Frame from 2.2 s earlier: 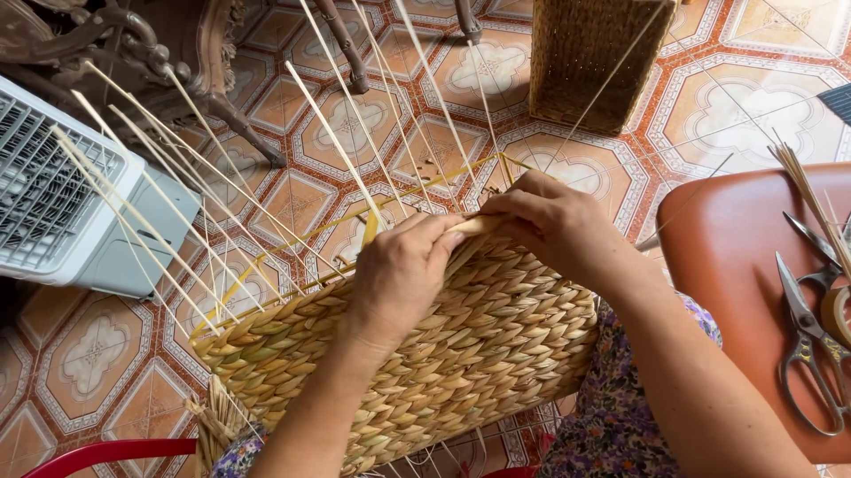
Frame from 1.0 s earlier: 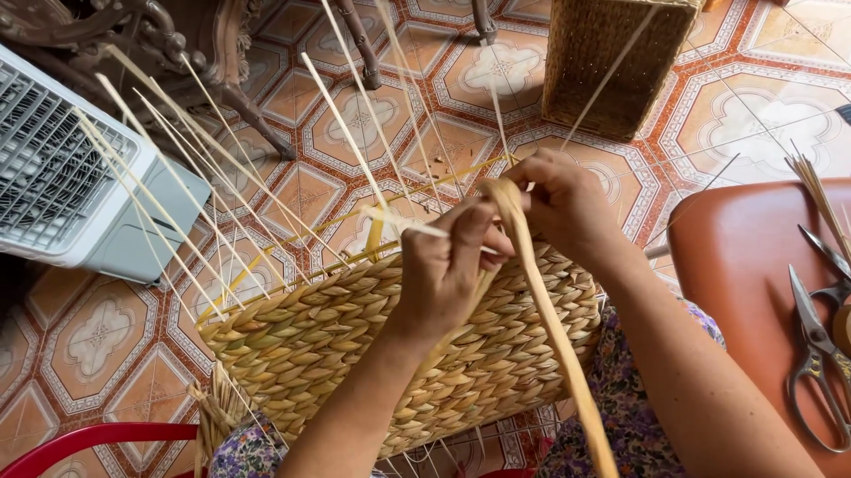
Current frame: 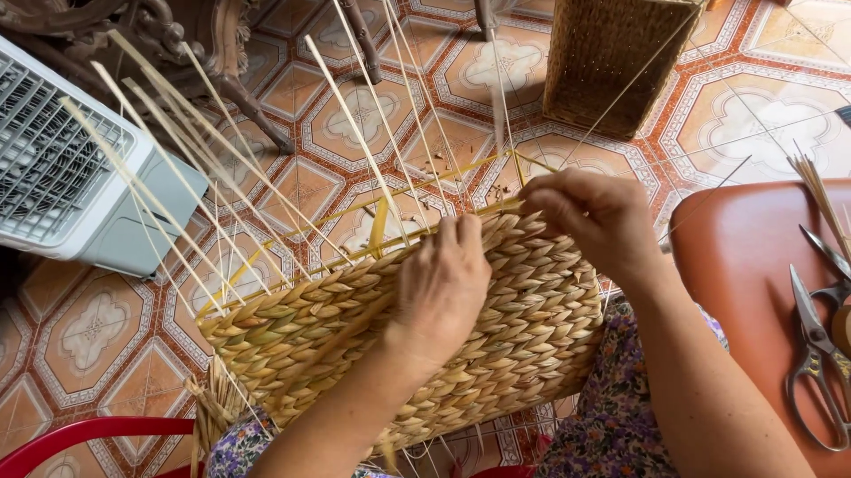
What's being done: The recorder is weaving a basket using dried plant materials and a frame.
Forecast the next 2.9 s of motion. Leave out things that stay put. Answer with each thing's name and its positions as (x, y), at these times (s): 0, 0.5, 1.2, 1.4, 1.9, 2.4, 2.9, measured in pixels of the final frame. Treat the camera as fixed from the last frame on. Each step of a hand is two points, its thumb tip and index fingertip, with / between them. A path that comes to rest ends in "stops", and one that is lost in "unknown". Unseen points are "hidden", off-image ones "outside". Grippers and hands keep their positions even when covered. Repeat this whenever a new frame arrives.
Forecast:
left hand: (468, 254)/(464, 229) (418, 223)/(418, 208) (411, 191)/(464, 197) (353, 251)/(355, 149) (459, 255)/(444, 244) (397, 238)/(405, 236) (460, 212)/(473, 180)
right hand: (540, 190)/(533, 188) (484, 230)/(475, 214) (488, 201)/(490, 196) (476, 211)/(474, 202) (490, 213)/(495, 200) (467, 238)/(456, 222) (485, 207)/(490, 198)

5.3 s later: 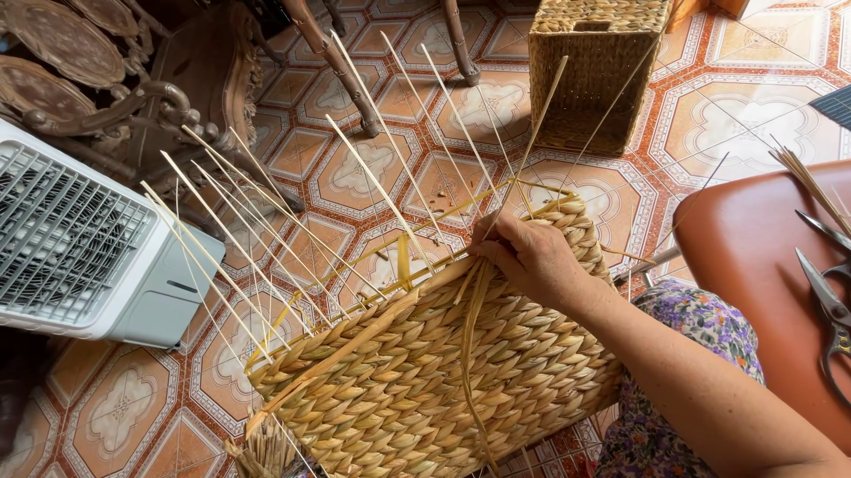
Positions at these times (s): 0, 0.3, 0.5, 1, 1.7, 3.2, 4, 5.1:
partly woven basket on a wire frame: (439, 358) (437, 359) (430, 358) (426, 363) (435, 372) stops
right hand: (479, 247)/(482, 239) (477, 246)/(483, 240) (476, 245)/(480, 237) (490, 234)/(486, 228) (470, 254)/(469, 246) (434, 271)/(433, 260) (431, 279)/(422, 276) (416, 303)/(404, 290)

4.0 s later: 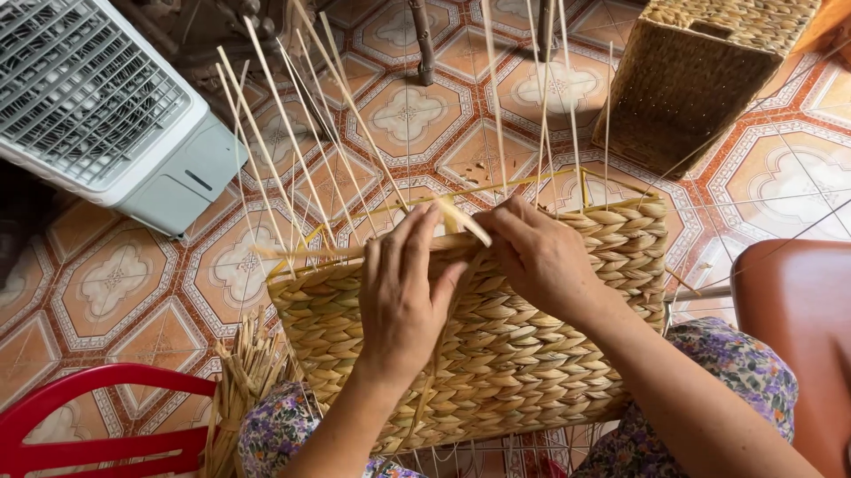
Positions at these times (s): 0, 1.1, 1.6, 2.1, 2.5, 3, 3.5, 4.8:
left hand: (468, 265)/(435, 216) (403, 282)/(414, 299) (473, 299)/(467, 294) (466, 262)/(459, 243) (493, 260)/(486, 248) (514, 262)/(501, 244) (507, 276)/(498, 262) (463, 262)/(466, 251)
right hand: (491, 237)/(484, 231) (474, 256)/(465, 239) (487, 238)/(492, 227) (519, 263)/(503, 231) (496, 184)/(490, 183) (504, 242)/(498, 251) (516, 232)/(510, 236) (522, 219)/(508, 222)

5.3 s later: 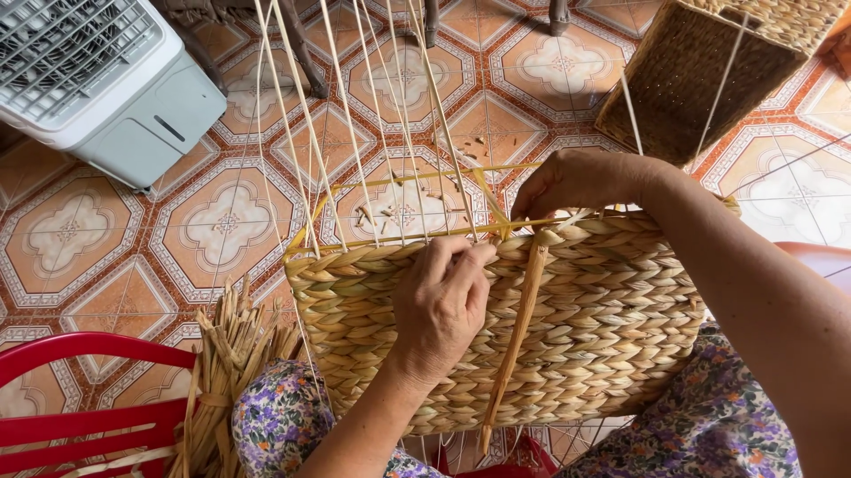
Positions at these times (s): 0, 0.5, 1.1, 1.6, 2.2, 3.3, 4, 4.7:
left hand: (478, 259)/(485, 246) (494, 246)/(473, 236) (200, 376)/(220, 387) (435, 260)/(451, 245) (422, 255)/(429, 251) (456, 253)/(443, 235) (484, 253)/(479, 239) (449, 234)/(445, 233)
right hand: (532, 214)/(514, 215) (524, 219)/(506, 214) (517, 211)/(503, 210) (631, 210)/(626, 192) (524, 228)/(547, 201) (491, 232)/(494, 220) (477, 226)/(484, 217) (479, 234)/(484, 226)

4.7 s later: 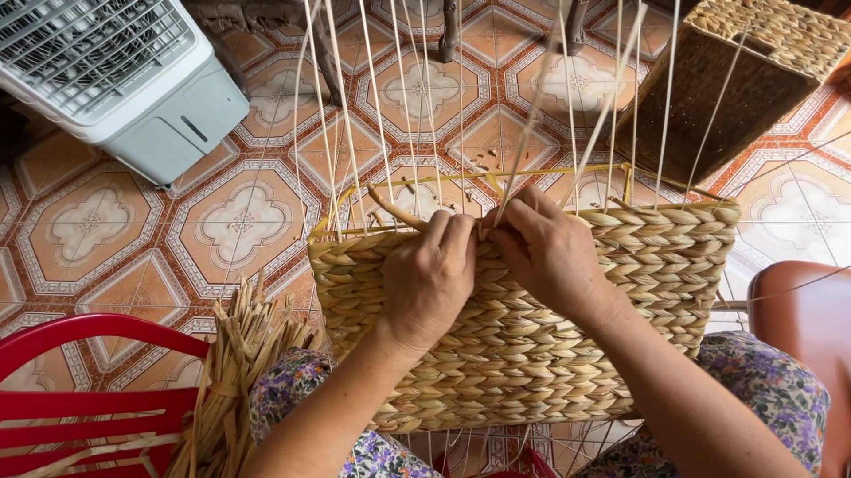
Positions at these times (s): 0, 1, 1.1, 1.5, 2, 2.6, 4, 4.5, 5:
partly woven basket on a wire frame: (516, 319) (529, 315) (528, 313) (528, 315) (529, 310) (529, 313) (529, 311) (536, 314) (538, 311)
left hand: (467, 229)/(464, 228) (374, 236)/(406, 256) (383, 208)/(420, 219) (482, 206)/(478, 216) (414, 248)/(406, 240) (359, 204)/(398, 198) (439, 282)/(417, 238) (331, 215)/(376, 232) (438, 220)/(438, 222)
right hand: (497, 231)/(503, 223) (479, 230)/(478, 222) (483, 220)/(485, 215) (497, 210)/(498, 204) (477, 217)/(481, 212) (462, 221)/(464, 212) (470, 198)/(475, 180) (446, 227)/(443, 216) (459, 208)/(460, 200)

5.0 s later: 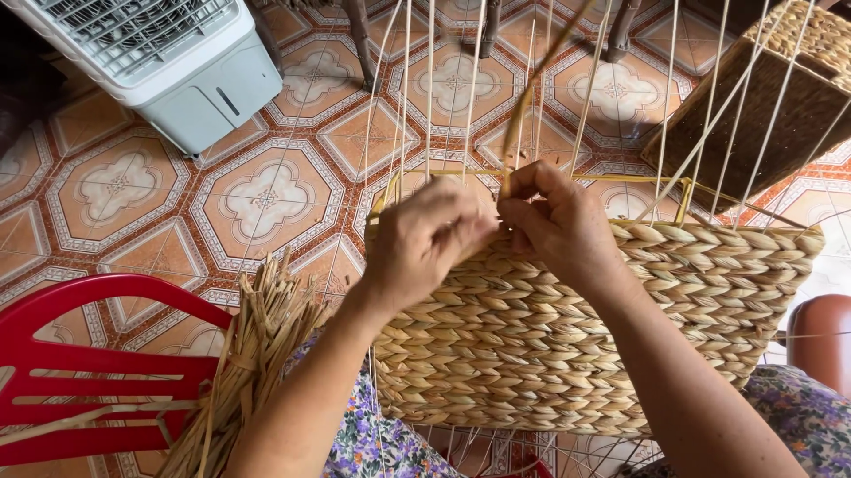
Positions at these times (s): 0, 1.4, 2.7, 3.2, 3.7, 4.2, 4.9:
partly woven basket on a wire frame: (577, 323) (561, 320) hidden hidden hidden (601, 306) (609, 302)
dried water hyacinth strand: hidden hidden hidden hidden (237, 309) (452, 352) (488, 214)
left hand: (486, 218)/(484, 221) (461, 207)/(471, 205) (255, 318)/(253, 306) (222, 379)/(212, 377) (231, 352)/(238, 345) (435, 352)/(445, 332) (454, 246)/(463, 219)
right hand: (503, 209)/(505, 201) (482, 209)/(485, 201) unknown

